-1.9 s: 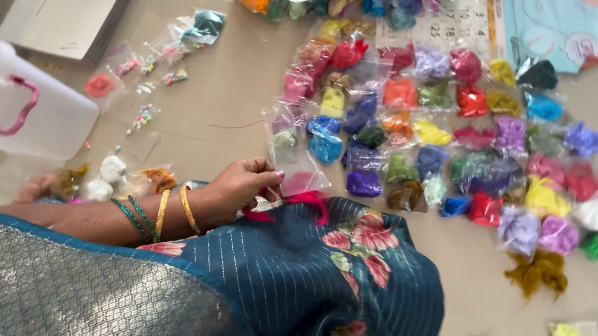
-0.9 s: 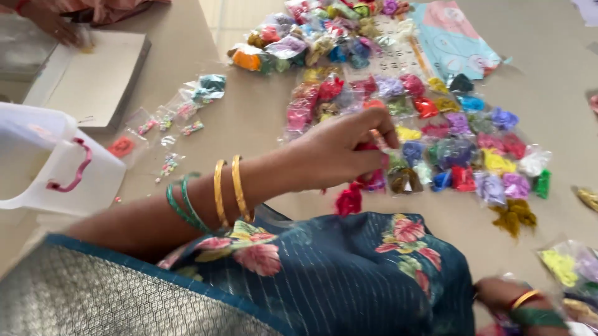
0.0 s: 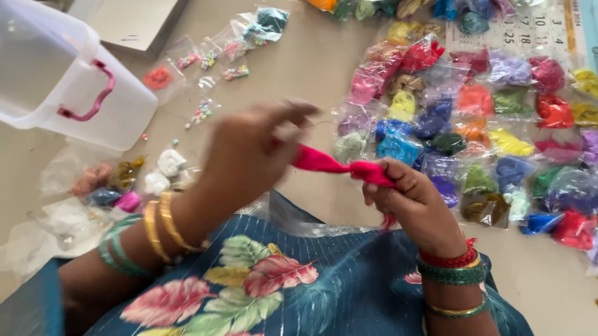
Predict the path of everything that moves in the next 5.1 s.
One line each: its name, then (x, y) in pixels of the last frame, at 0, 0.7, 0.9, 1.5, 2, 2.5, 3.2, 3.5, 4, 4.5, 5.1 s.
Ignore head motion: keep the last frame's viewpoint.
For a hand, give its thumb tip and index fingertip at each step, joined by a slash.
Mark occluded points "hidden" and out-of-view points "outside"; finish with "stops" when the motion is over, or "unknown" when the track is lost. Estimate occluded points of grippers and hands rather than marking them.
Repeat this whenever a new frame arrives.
bright pink thread skein: (341, 166) (377, 176) (403, 164) (357, 179) (352, 192) (348, 198) (344, 185) (340, 187) (350, 175) (339, 183) (361, 165)
left hand: (305, 137)/(315, 109) (347, 188)/(350, 186) (346, 187)/(348, 183) (353, 188)/(354, 184) (345, 193)/(347, 191) (342, 185)/(342, 188) (338, 167)/(339, 167) (341, 164)/(342, 166) (340, 168)/(337, 168) (328, 163)/(337, 166) (302, 141)/(314, 142)
right hand: (377, 190)/(361, 172) (415, 175)/(401, 177) (459, 154)/(439, 152) (374, 185)/(368, 170) (369, 192)/(363, 180) (367, 193)/(365, 185) (365, 181)/(365, 167) (358, 179)/(361, 152) (378, 164)/(373, 156) (370, 193)/(367, 173) (444, 171)/(435, 175)

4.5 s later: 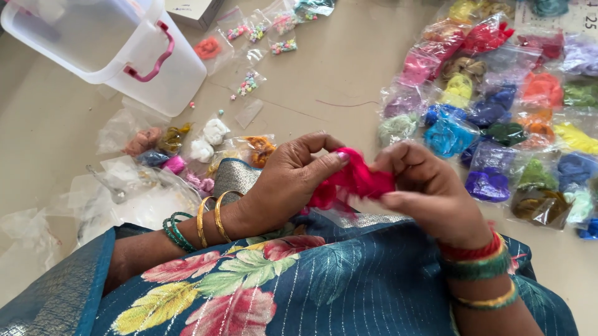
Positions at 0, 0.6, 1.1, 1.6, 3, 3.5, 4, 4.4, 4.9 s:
bright pink thread skein: (353, 179) (377, 163) (352, 182) (361, 183) (359, 196) (389, 168) (377, 180) (359, 195) (360, 177)
left hand: (343, 158)/(351, 162) (318, 134)/(330, 136) (351, 165)/(353, 166) (362, 182)/(355, 180) (349, 193)/(347, 180) (347, 177)/(342, 172) (364, 207)/(368, 186) (356, 193)/(355, 189) (352, 192)/(354, 179)
right hand: (384, 191)/(383, 171) (464, 175)/(454, 178) (363, 183)/(357, 160) (360, 192)/(351, 156) (369, 201)/(364, 177) (449, 149)/(446, 137) (438, 174)/(434, 161) (408, 153)/(403, 137) (377, 175)/(369, 172)

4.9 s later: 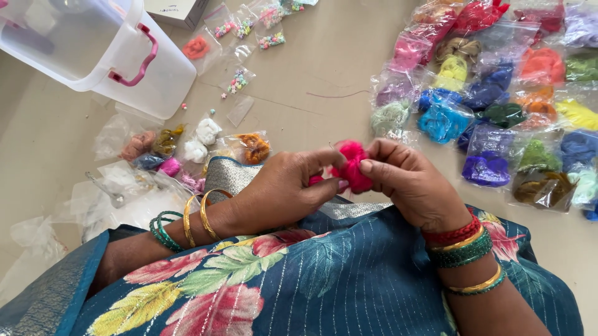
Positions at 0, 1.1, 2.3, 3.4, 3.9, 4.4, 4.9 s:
bright pink thread skein: (351, 166) (344, 171) (350, 170) (344, 176) (339, 143) (354, 128) (332, 168)
left hand: (343, 181)/(345, 169) (330, 164)/(331, 156) (338, 156)/(331, 145) (331, 175)/(332, 169) (282, 93)/(284, 69) (322, 94)/(320, 78) (340, 175)/(354, 139)
right hand: (368, 164)/(361, 161) (365, 187)/(370, 184) (380, 161)/(376, 153) (355, 178)/(349, 151) (404, 163)/(411, 153) (427, 154)/(427, 149) (348, 190)/(331, 153)

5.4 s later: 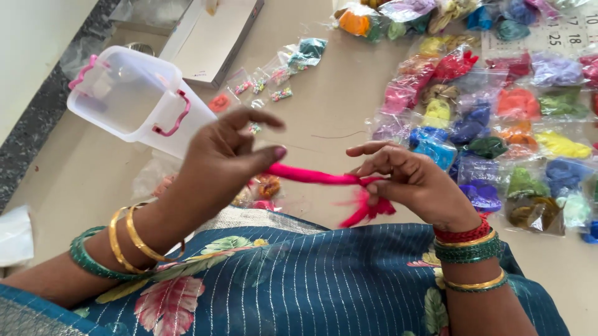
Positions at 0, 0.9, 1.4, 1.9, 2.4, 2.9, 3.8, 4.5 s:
bright pink thread skein: (332, 179) (334, 185) (362, 195) (354, 194) (343, 188) (332, 186) (342, 185) (344, 184)
left hand: (282, 155)/(282, 137) (322, 163)/(329, 155) (334, 199)/(352, 153) (351, 195)/(348, 178) (336, 180)/(337, 182) (326, 174)/(332, 181) (320, 168)/(320, 154) (331, 183)/(330, 178)
right hand: (372, 189)/(361, 177) (370, 197)/(366, 185) (373, 173)/(375, 162) (367, 180)/(368, 170) (363, 184)/(370, 176) (352, 190)/(352, 180) (354, 182)/(355, 166) (365, 174)/(364, 156)

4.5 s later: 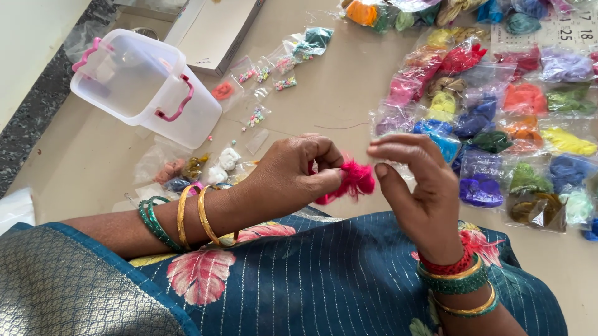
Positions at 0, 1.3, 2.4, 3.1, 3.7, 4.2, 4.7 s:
bright pink thread skein: (351, 179) (339, 179) (339, 164) (366, 135) (350, 150) (331, 160) (328, 147)
left hand: (338, 178)/(337, 173) (329, 167)/(336, 167) (315, 143)/(320, 144) (294, 103)/(284, 90) (306, 115)/(297, 92) (300, 131)/(324, 104) (246, 114)/(259, 98)
right hand: (373, 170)/(373, 151) (358, 177)/(353, 155) (374, 191)/(371, 175) (437, 126)/(432, 115) (418, 135)/(437, 113) (356, 171)/(343, 168) (382, 164)/(379, 149)

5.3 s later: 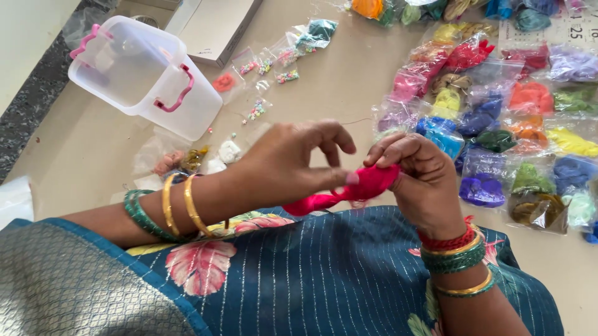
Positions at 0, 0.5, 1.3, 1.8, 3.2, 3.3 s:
bright pink thread skein: (357, 187) (368, 185) (355, 174) (350, 164) (354, 153) (354, 151)
left hand: (349, 181)/(347, 153) (363, 216)/(372, 178) (353, 170)/(366, 160) (336, 139)/(346, 137) (294, 108)/(284, 81) (293, 106)/(280, 77)
right hand: (379, 175)/(386, 164) (383, 166)/(395, 154) (382, 163)/(367, 156) (406, 162)/(387, 139) (433, 144)/(437, 162) (438, 155)/(446, 172)

